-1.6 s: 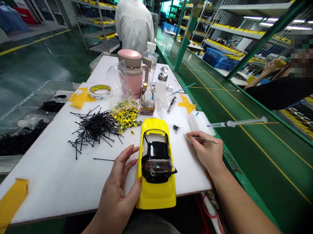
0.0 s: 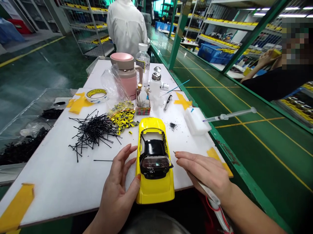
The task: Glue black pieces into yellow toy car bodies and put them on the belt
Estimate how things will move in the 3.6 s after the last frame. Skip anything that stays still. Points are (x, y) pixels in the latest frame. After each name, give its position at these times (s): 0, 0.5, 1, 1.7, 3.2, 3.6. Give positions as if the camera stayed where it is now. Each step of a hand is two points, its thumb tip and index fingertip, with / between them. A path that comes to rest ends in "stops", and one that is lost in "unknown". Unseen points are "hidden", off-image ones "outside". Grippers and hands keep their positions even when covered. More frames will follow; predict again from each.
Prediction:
metal tweezers: (188, 169) (182, 172) (182, 171) (180, 174) (185, 172) (182, 174)
right hand: (187, 167)/(175, 162) (184, 170)/(171, 165) (183, 170)/(172, 166) (182, 169)/(171, 154) (185, 166)/(172, 153) (184, 169)/(170, 157)

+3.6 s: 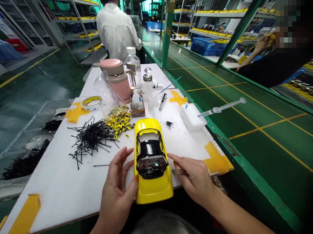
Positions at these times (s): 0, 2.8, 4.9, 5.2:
yellow toy car body: (152, 161) (209, 69) hidden hidden
yellow toy car body: hidden hidden outside (147, 229)
metal tweezers: (179, 172) hidden hidden (227, 100)
right hand: (181, 166)/(167, 156) (209, 82)/(214, 81) unknown

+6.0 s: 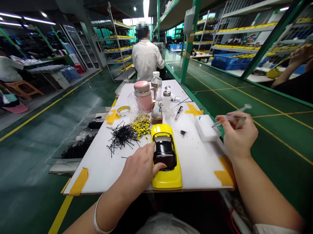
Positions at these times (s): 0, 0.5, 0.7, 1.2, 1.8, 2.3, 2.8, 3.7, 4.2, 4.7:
metal tweezers: (239, 125) (236, 144) (231, 153) (241, 171) (198, 178) (194, 177) (202, 177) (213, 170) (200, 161) (244, 151)
clear glue syringe: (231, 115) (241, 132) (230, 148) (222, 167) (187, 170) (184, 170) (190, 170) (200, 165) (183, 159) (226, 148)
left hand: (160, 163)/(155, 145) (175, 166)/(182, 157) (172, 163)/(181, 155) (168, 166)/(177, 153) (157, 147)/(149, 160) stops
right hand: (221, 119)/(227, 116) (251, 133)/(230, 133) (292, 137)/(230, 161) (275, 164)/(230, 185) (216, 170)/(191, 187) (209, 170)/(188, 188) (215, 168)/(196, 188) (224, 161)/(208, 183) (189, 170)/(192, 194) (269, 137)/(238, 159)

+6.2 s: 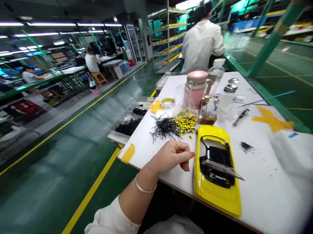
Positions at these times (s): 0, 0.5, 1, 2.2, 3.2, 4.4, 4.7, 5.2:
yellow toy car body: (216, 168) (216, 168) (216, 168) (218, 164) (219, 164) (223, 165) (222, 163) (221, 161)
metal tweezers: hidden hidden outside (249, 202) (260, 227) outside (289, 163) (289, 163)
thin black plastic rod: hidden hidden (176, 165) (225, 176) hidden hidden hidden hidden
left hand: (196, 152)/(185, 160) (152, 141)/(152, 143) (167, 166)/(168, 171) (202, 168)/(199, 152) (203, 172)/(203, 151) (208, 164)/(200, 147) (203, 160)/(196, 147) (201, 161)/(196, 147)

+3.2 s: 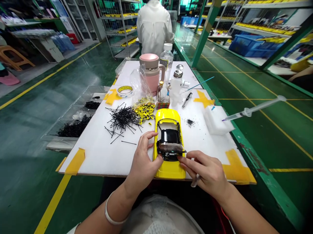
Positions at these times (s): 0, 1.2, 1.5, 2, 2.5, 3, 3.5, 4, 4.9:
metal tweezers: (196, 180) (219, 129) (210, 128) (210, 128) (211, 129) (209, 130) (202, 128) (201, 127) (210, 132)
left hand: (159, 154)/(157, 135) (161, 146)/(155, 132) (157, 144)/(152, 133) (156, 144)/(152, 133) (157, 145)/(152, 133) stops
right hand: (183, 162)/(178, 158) (205, 129)/(205, 128) (198, 126)/(197, 127) (198, 127)/(196, 127) (198, 127)/(196, 128) (197, 134)/(196, 135) (192, 135)/(191, 135) (189, 134)/(190, 136) (199, 134)/(194, 134)

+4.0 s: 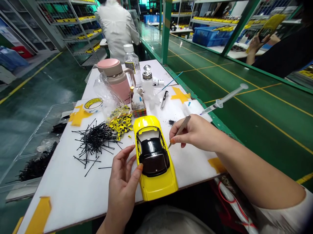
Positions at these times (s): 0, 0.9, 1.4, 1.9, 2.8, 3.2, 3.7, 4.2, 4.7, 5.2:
metal tweezers: (180, 131) (191, 133) (179, 141) stops
right hand: (171, 142)/(172, 143) (181, 138)/(177, 138) (170, 147)/(173, 154) stops

